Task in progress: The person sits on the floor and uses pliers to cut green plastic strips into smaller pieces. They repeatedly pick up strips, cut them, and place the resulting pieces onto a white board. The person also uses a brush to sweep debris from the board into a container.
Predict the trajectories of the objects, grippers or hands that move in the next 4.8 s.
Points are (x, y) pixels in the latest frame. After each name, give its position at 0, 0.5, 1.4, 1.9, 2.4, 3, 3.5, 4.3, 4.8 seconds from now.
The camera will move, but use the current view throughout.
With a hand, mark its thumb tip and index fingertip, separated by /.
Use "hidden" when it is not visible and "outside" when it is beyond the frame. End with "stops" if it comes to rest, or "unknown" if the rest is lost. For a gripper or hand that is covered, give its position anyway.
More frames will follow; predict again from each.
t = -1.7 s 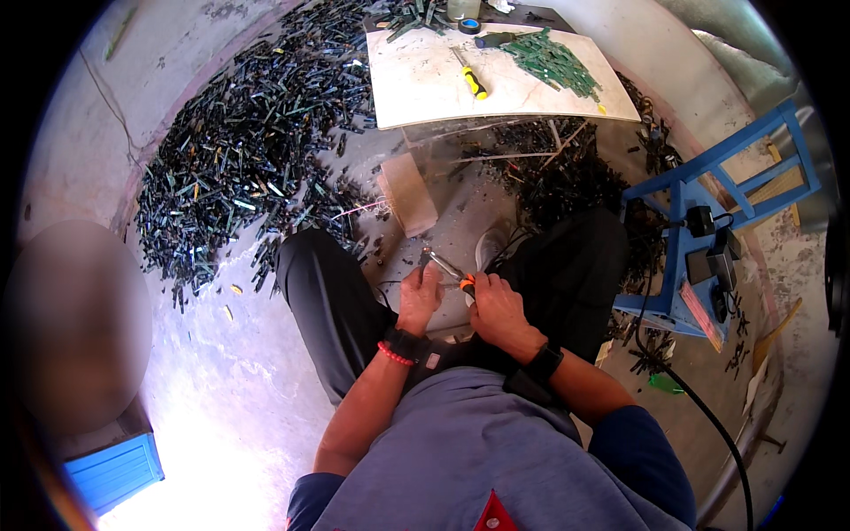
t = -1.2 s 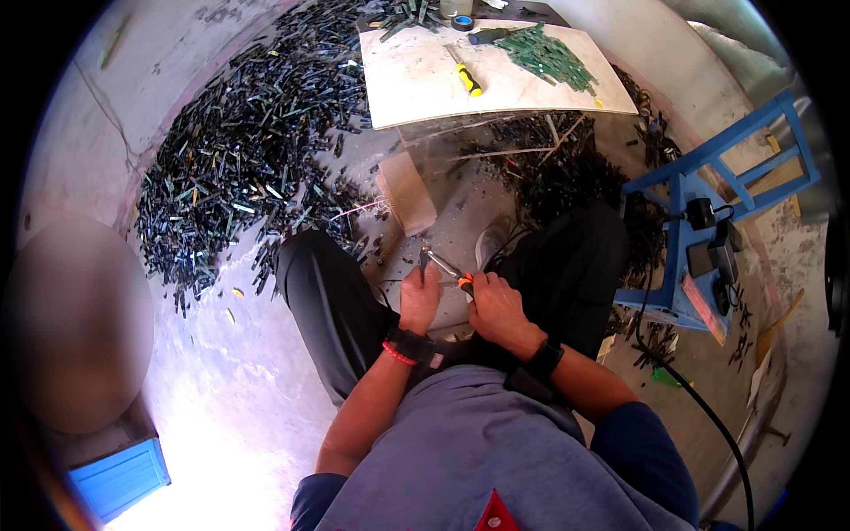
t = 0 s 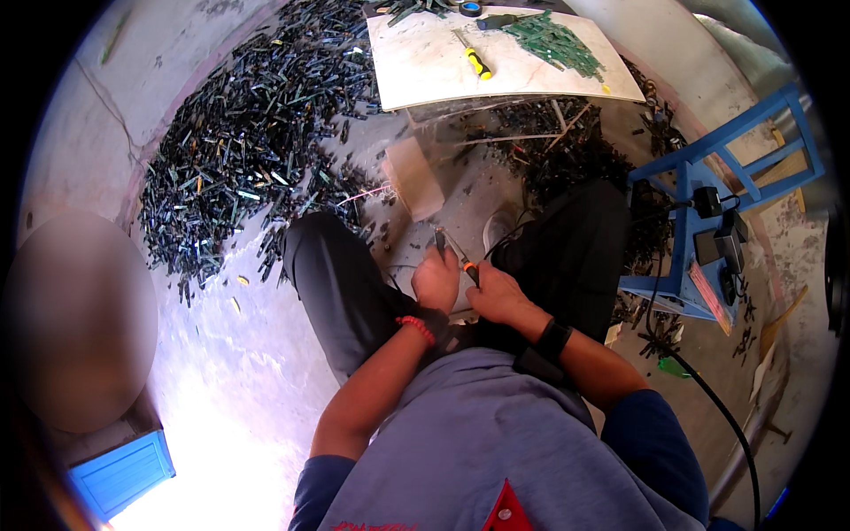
orange and black pliers: (465, 263) (464, 261) (463, 254) (454, 259) (459, 262) (454, 259) (453, 258) (472, 240) (466, 237)
narrow green circuit strip: (440, 242) (434, 240) (415, 243) (424, 245) (426, 242) (428, 239) (429, 239) (427, 251) (419, 234)
left hand: (450, 249)/(440, 260) (444, 247)/(436, 257) (426, 247)/(429, 262) (435, 249)/(434, 264) (436, 249)/(438, 263) (437, 247)/(428, 255) (439, 248)/(428, 256) (437, 256)/(435, 271) (427, 240)/(435, 256)
right hand: (473, 289)/(481, 281) (471, 281)/(476, 272) (475, 274)/(474, 265) (470, 281)/(470, 263) (473, 283)/(475, 266) (466, 283)/(472, 273) (462, 282)/(470, 275) (493, 239)/(487, 227) (473, 258)/(470, 260)

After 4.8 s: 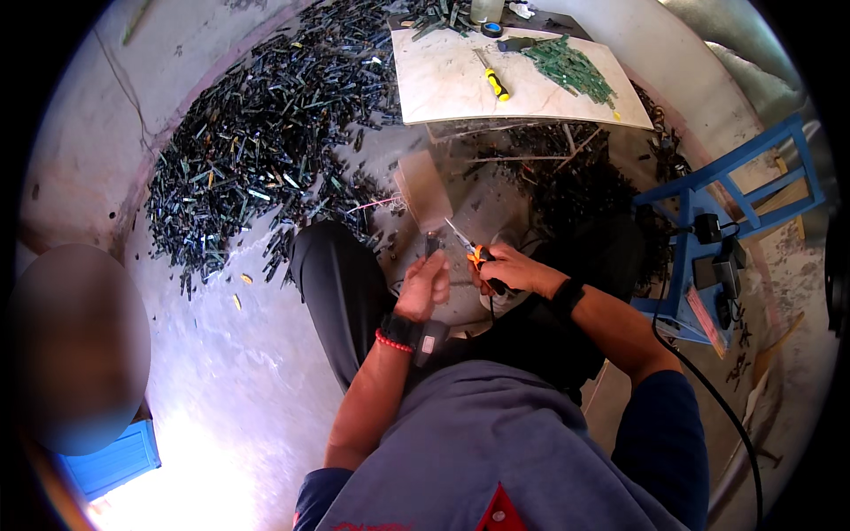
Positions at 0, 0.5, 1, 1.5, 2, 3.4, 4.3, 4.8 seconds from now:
orange and black pliers: (475, 251) (501, 214) (548, 98) (534, 90) stops
narrow green circuit strip: (430, 246) (433, 245) (435, 252) (435, 251) (442, 249) (444, 257) (469, 243) (468, 246)
left hand: (438, 252)/(444, 268) (439, 254)/(446, 268) (443, 259)/(447, 274) (442, 260)/(448, 275) (453, 258)/(455, 271) (424, 246)/(458, 264) (457, 259)/(463, 281) (451, 253)/(459, 286)
right hand: (481, 272)/(477, 274) (502, 231)/(502, 233) (540, 116)/(555, 108) (536, 99)/(546, 91) (470, 243)/(467, 234) (455, 274)/(452, 249) (487, 231)/(473, 244) (485, 237)/(475, 245)

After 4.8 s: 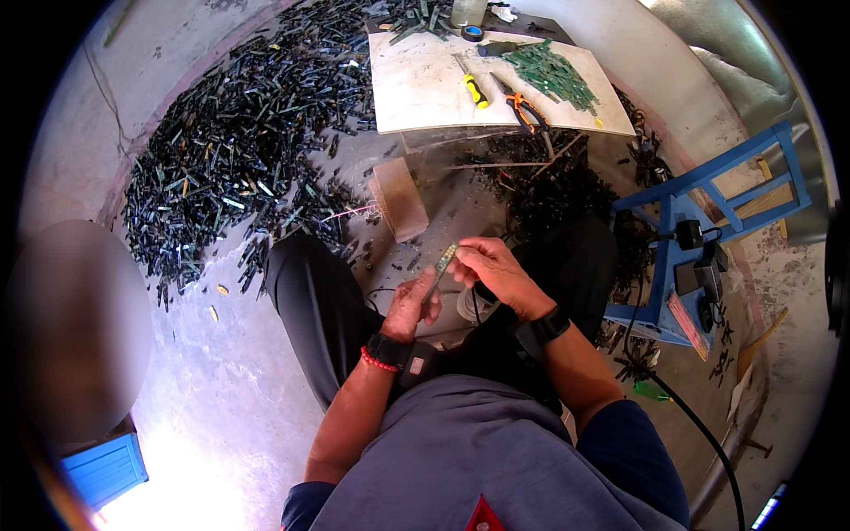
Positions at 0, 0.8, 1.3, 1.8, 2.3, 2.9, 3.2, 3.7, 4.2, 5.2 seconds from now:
narrow green circuit strip: (445, 260) (448, 263) (449, 267) (440, 280) (436, 281) (436, 282) (426, 274) (414, 273) (412, 271) (420, 270)
left hand: (427, 267)/(436, 300) (434, 274)/(434, 306) (435, 276)/(433, 309) (424, 275)/(426, 314) (408, 265)/(426, 309) (397, 261)/(425, 293) (384, 257)/(416, 279) (429, 269)/(438, 292) (433, 272)/(436, 294) (437, 275)/(441, 294)
right hand: (462, 251)/(451, 259) (462, 256)/(449, 259) (462, 255)/(450, 261) (460, 263)/(445, 265) (456, 261)/(446, 260) (461, 272)/(452, 265) (454, 270)/(449, 261) (445, 278)/(445, 272) (446, 285)/(443, 276) (447, 283)/(434, 258)

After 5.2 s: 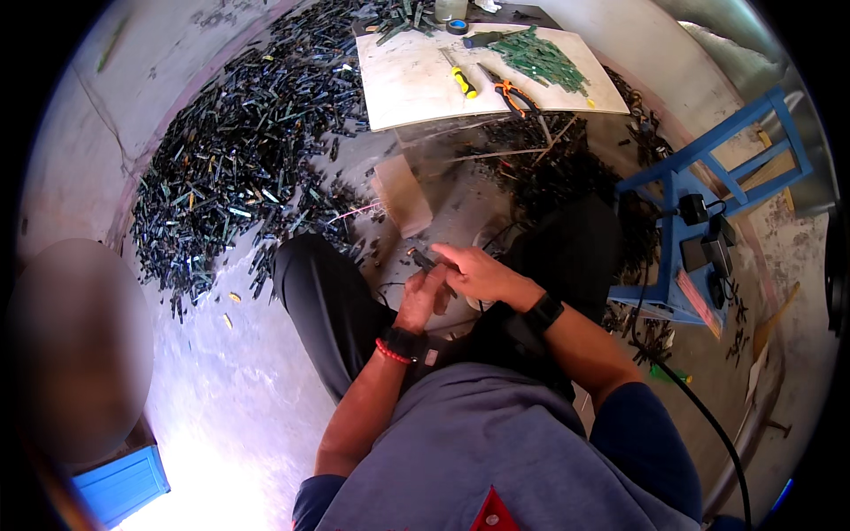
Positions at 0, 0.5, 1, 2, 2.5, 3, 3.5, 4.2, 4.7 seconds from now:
left hand: (440, 265)/(446, 285) (433, 266)/(444, 292) (426, 264)/(439, 291) (424, 265)/(435, 295) (430, 267)/(435, 302) (432, 272)/(434, 304) (432, 273)/(433, 311) (431, 270)/(430, 304) (442, 264)/(443, 296)
right hand: (451, 272)/(437, 249) (446, 270)/(423, 256) (437, 284)/(428, 253) (430, 268)/(415, 252) (435, 265)/(419, 252) (435, 274)/(427, 265) (444, 267)/(429, 258) (451, 263)/(455, 266) (463, 247)/(451, 246)

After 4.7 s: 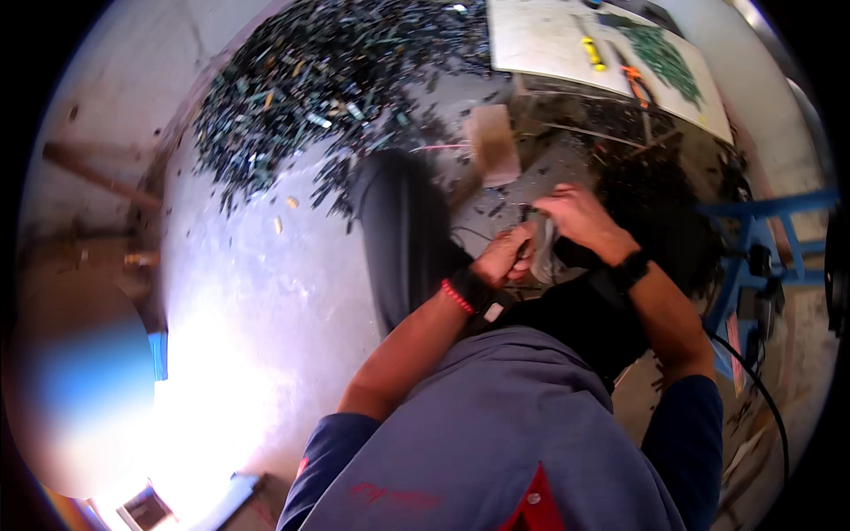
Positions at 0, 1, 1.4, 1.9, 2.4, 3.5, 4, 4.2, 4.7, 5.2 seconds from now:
narrow green circuit strip: (527, 212) (547, 212) (579, 204) (616, 195) (649, 187) (547, 191) (545, 192) (547, 193) (539, 201) (539, 203)
left hand: (529, 221)/(520, 254) (526, 221)/(520, 255) (524, 226)/(517, 260) (512, 217)/(513, 254) (517, 227)/(516, 255) (519, 216)/(523, 242) (516, 213)/(523, 246) (516, 213)/(519, 245) (512, 213)/(516, 243) (509, 212)/(515, 241)
right hand: (552, 212)/(541, 207) (555, 219)/(550, 227) (541, 208)/(537, 217) (632, 161)/(636, 165) (665, 154)/(644, 155) (535, 202)/(521, 208) (529, 206)/(523, 214) (533, 204)/(526, 208) (544, 192)/(536, 196) (547, 189)/(540, 197)

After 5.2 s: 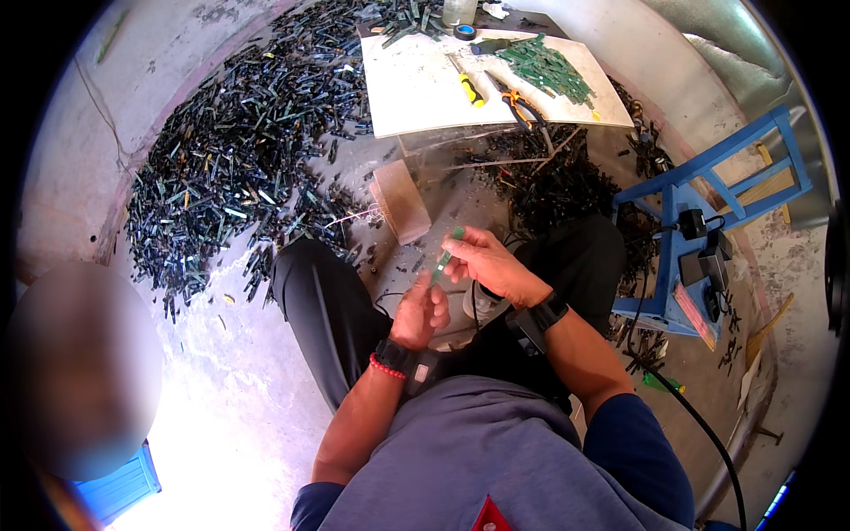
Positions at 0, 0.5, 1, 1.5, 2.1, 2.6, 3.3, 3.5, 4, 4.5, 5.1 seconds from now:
narrow green circuit strip: (446, 256) (451, 257) (446, 260) (435, 172) (433, 144) (425, 132) (430, 137) (429, 136) (401, 128) stops
white and green toothbrush: hidden hidden outside outside outside outside outside outside (454, 40) (439, 131) (438, 122)
left hand: (421, 271)/(433, 298) (431, 275)/(435, 299) (431, 270)/(440, 301) (413, 178)/(420, 216) (407, 157)/(416, 196) (401, 146)/(413, 182) (407, 149)/(418, 185) (408, 149)/(419, 185) (384, 142)/(400, 173) stops
right hand: (450, 242)/(445, 250) (455, 245)/(441, 242) (448, 238)/(448, 247) (448, 139)/(450, 153) outside outside (494, 9)/(495, 21) (492, 19)/(497, 28) (493, 83)/(490, 84) (475, 159)/(475, 164) (471, 150)/(474, 158)

